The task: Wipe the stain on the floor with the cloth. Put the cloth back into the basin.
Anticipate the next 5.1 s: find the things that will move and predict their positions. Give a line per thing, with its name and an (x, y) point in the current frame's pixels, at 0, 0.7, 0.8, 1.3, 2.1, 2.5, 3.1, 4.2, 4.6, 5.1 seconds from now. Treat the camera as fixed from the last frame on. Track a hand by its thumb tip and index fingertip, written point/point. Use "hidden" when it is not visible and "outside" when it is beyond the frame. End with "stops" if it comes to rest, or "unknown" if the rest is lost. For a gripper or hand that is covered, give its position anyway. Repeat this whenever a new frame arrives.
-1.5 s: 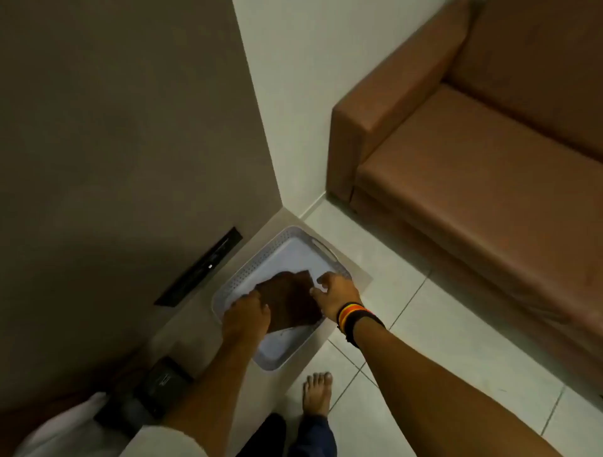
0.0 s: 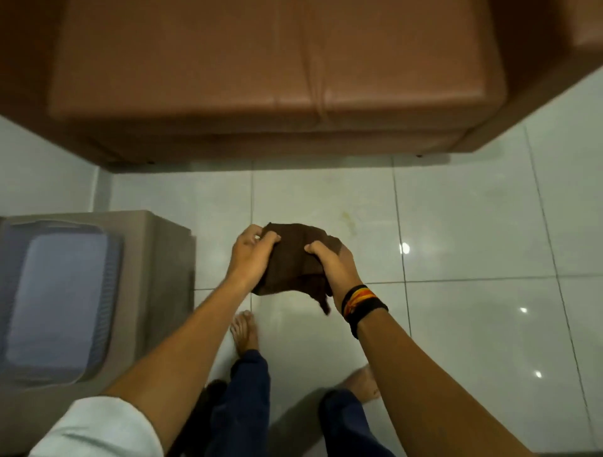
dark brown cloth: (295, 261) (359, 261) (359, 261) (343, 243) (372, 238) (339, 252) (325, 254) (325, 293) (312, 277) (133, 275)
left hand: (277, 234)/(275, 242) (327, 253)/(316, 234) (321, 256)/(305, 223) (321, 263)/(302, 222) (321, 263)/(302, 222) (320, 262)/(300, 223) (302, 270)/(286, 229) (319, 286)/(314, 281) (298, 264)/(297, 256) (96, 262)/(105, 260)
right hand: (307, 248)/(306, 244) (371, 262)/(390, 259) (356, 262)/(376, 261) (326, 247)/(335, 232) (355, 237)/(366, 224) (327, 258)/(330, 241) (311, 262)/(316, 245) (328, 294)/(331, 293) (320, 276)/(321, 273) (128, 268)/(138, 259)

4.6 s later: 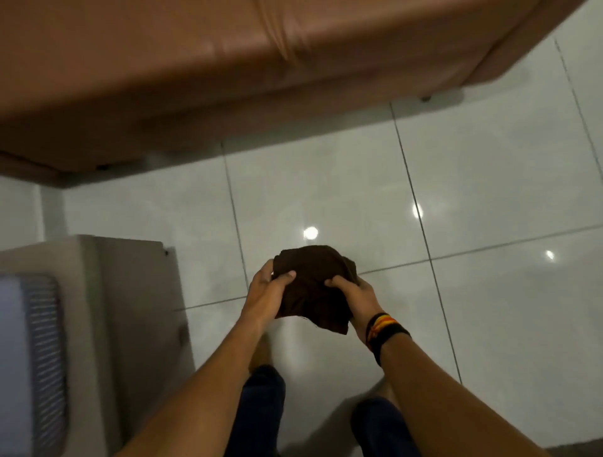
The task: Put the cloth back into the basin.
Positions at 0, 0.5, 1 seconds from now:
dark brown cloth: (315, 285) (11, 365) outside
left hand: (293, 272)/(291, 260) outside outside
right hand: (325, 284)/(326, 278) outside/(10, 338) outside

